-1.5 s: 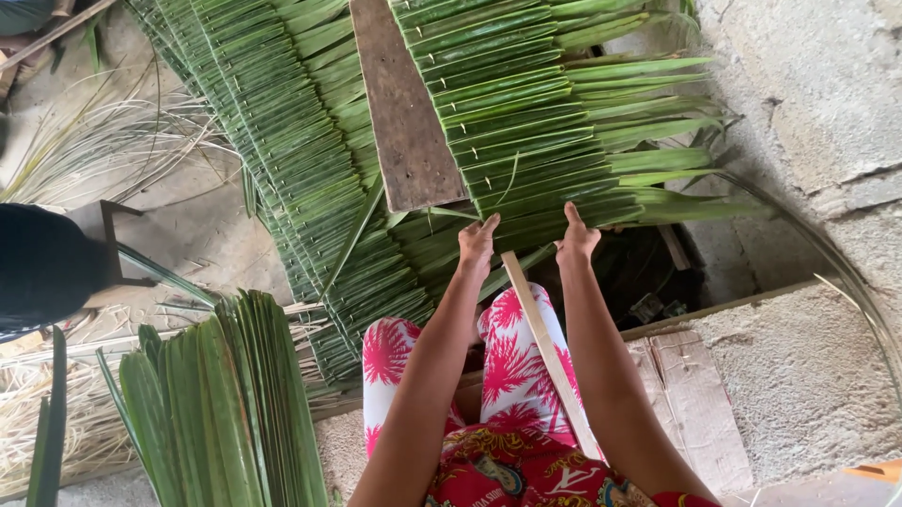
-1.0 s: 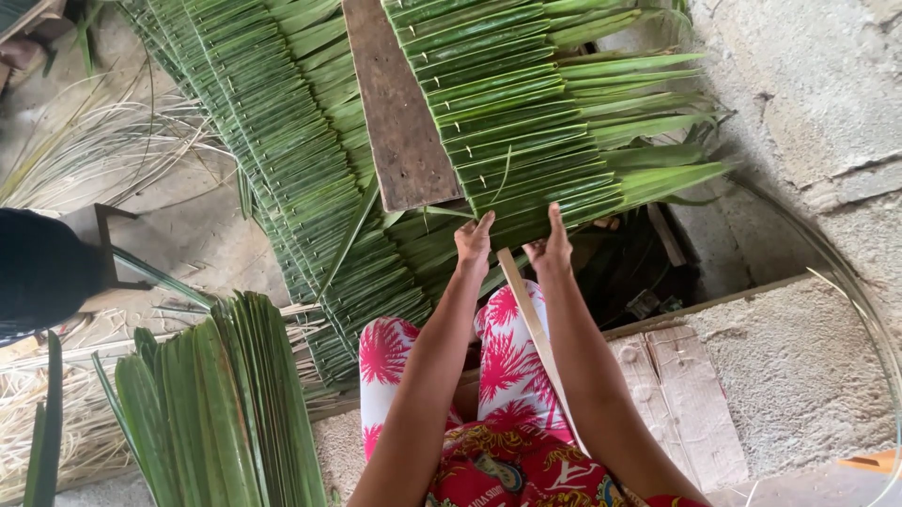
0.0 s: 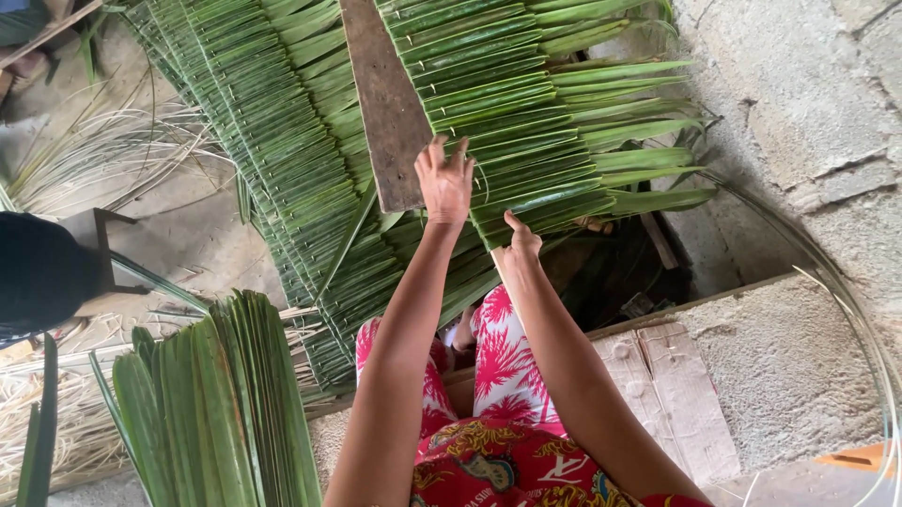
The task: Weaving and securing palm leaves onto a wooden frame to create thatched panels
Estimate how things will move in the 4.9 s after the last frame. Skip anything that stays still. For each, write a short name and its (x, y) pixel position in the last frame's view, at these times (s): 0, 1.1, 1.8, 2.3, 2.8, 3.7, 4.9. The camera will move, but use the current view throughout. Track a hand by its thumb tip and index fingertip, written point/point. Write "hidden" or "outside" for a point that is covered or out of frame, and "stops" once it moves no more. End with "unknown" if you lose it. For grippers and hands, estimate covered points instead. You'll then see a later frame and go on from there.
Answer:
thin stitching strip: (482, 180) (493, 208) (497, 209) (506, 184) (494, 186) stops
left hand: (470, 156)/(466, 140) (497, 212)/(499, 212) (495, 210)/(491, 208) (494, 205)/(500, 203) (482, 237)/(477, 224) (481, 238)/(486, 229) (487, 224)/(490, 235)
right hand: (499, 199)/(520, 223) (504, 214)/(519, 229) (505, 210)/(514, 224) (501, 174)/(513, 192) (501, 178)/(513, 198) (504, 189)/(513, 204) (505, 188)/(513, 203)

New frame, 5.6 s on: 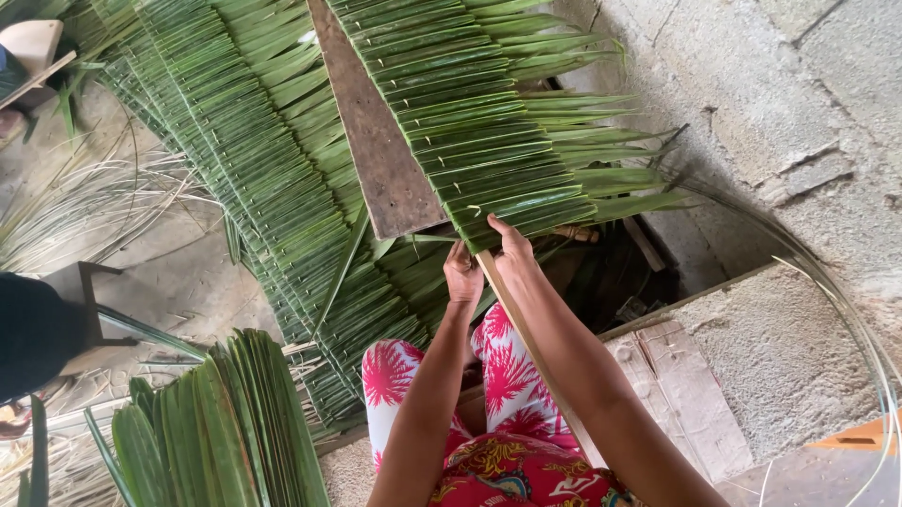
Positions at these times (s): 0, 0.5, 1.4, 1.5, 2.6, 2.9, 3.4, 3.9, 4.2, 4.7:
palm thatch panel on wooden slat: (486, 127) (485, 127) (476, 131) (474, 132) (490, 171) (496, 176) (484, 178) (475, 171) (434, 191) (394, 262)
thin stitching strip: (474, 211) (473, 214) (472, 226) (472, 224) (473, 267) (475, 269) (486, 249) (486, 249) (486, 249) hidden
left hand: (473, 247)/(479, 246) (475, 245)/(483, 244) (485, 241)/(480, 241) (487, 238)/(481, 240) (483, 275)/(494, 282) (486, 279)/(495, 287) (447, 284)/(425, 258) (376, 370)/(386, 357) stops
right hand: (485, 212)/(497, 226) (486, 213)/(502, 230) (486, 225)/(507, 244) (484, 224)/(508, 243) (474, 237)/(495, 262) (474, 239)/(495, 264) (499, 229)/(498, 251) (506, 223)/(511, 233) (515, 246)/(509, 263) (505, 272)/(480, 280)

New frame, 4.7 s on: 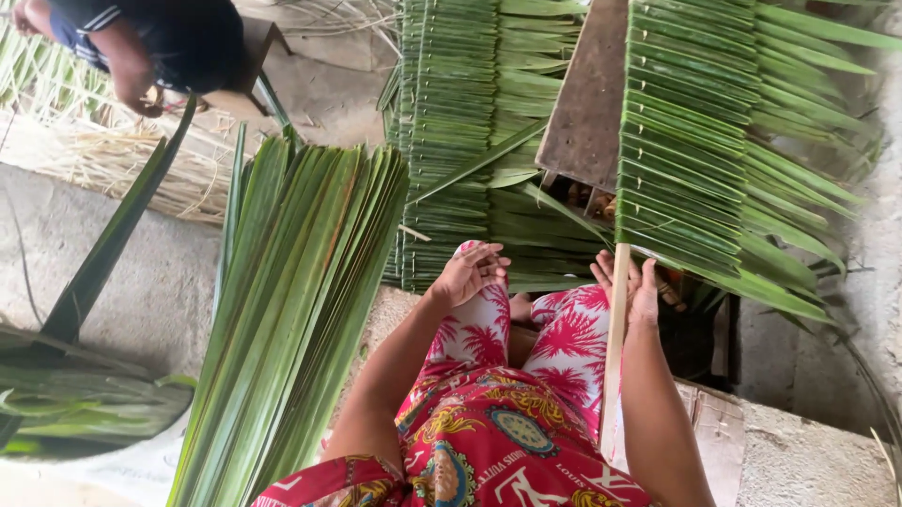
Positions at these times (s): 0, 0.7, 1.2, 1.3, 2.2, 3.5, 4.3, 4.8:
palm thatch panel on wooden slat: (705, 141) (670, 175) (664, 178) (663, 181) (593, 158) stops
long green palm leaf: hidden hidden hidden hidden (426, 297) (404, 315) (402, 319) (417, 287)
long green palm leaf: hidden hidden hidden hidden hidden hidden (320, 298) (384, 292)
left hand: (491, 248)/(502, 245) (370, 288)/(369, 283) (303, 294)/(285, 290) (304, 294)/(284, 290) (410, 323)/(408, 324) (316, 292)/(291, 280) (331, 298)/(322, 296) (386, 315)/(372, 298)
right hand: (654, 256)/(620, 249) (635, 261)/(618, 262) (635, 265)/(622, 265) (634, 266)/(621, 264) (443, 289)/(446, 271) (414, 289)/(415, 291) (419, 278)/(415, 281) (418, 284)/(416, 280)

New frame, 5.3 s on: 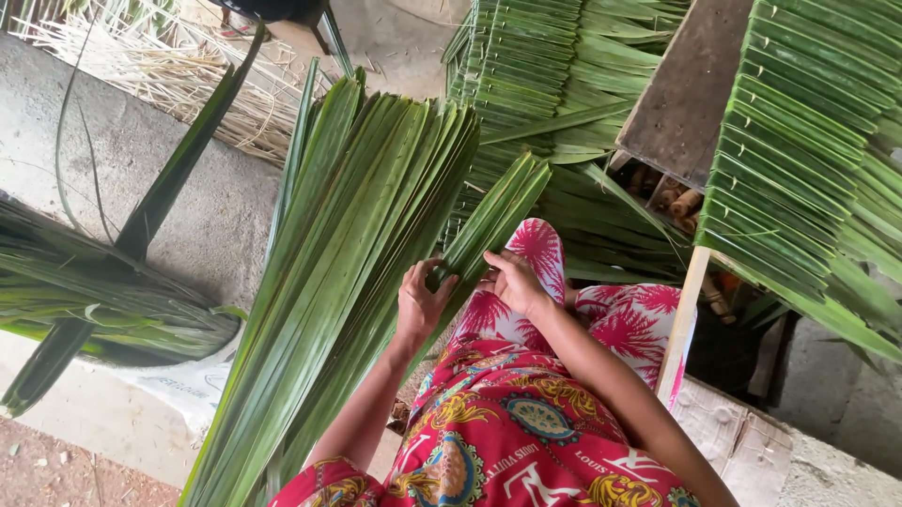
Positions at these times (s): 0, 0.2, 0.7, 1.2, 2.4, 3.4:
long green palm leaf: (479, 256) (478, 257) (477, 262) (483, 270) (488, 265) (597, 285)
long green palm leaf: (458, 253) (458, 254) (461, 257) (467, 263) (474, 256) (602, 262)
left hand: (459, 280)/(441, 264) (459, 283)/(442, 266) (462, 286)/(444, 269) (468, 291)/(451, 273) (469, 283)/(456, 265) (605, 325)/(598, 269)
right hand: (482, 254)/(481, 251) (483, 254)/(482, 252) (484, 253)/(486, 258) (476, 249)/(481, 254) (484, 247)/(481, 248) (712, 276)/(707, 275)

